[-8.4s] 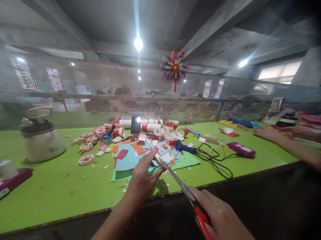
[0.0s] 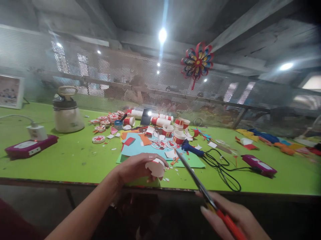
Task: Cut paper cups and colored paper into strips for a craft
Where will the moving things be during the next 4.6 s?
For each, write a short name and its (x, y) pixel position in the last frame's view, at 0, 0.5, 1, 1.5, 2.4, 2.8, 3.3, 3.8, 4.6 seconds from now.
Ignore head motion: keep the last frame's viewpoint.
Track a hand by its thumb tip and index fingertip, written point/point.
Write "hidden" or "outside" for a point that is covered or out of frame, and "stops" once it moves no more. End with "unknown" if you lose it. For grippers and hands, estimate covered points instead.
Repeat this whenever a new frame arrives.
red-handled scissors: (210, 200) (174, 167) (175, 166) (173, 169) (173, 169) (173, 169) (173, 169) (173, 169) (172, 164)
white and red paper cup bottom: (156, 167) (155, 165) (158, 163) (160, 161) (160, 162) (164, 157) (160, 168) (160, 167) (155, 160)
left hand: (156, 157)/(166, 168) (150, 162)/(165, 163) (154, 163)/(165, 159) (158, 162)/(166, 158) (159, 164)/(167, 161) (158, 161)/(166, 152) (161, 165)/(169, 164) (160, 165)/(168, 164) (154, 152)/(163, 155)
right hand: (199, 206)/(193, 196) (172, 173)/(174, 166) (174, 160)/(173, 157) (169, 165)/(164, 168) (169, 164)/(167, 172) (171, 165)/(167, 162) (167, 165)/(165, 171) (168, 164)/(164, 170) (183, 166)/(182, 163)

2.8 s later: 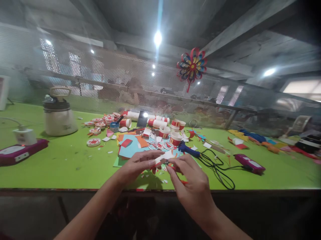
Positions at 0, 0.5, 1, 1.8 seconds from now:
white and red paper cup bottom: (164, 159) (160, 170) (160, 169) (155, 162)
left hand: (158, 163)/(165, 154) (161, 167)/(168, 166) (160, 168)/(168, 166) (154, 154)/(162, 157)
right hand: (171, 167)/(167, 164) (167, 167)/(164, 173) (168, 166)/(164, 172) (181, 167)/(181, 164)

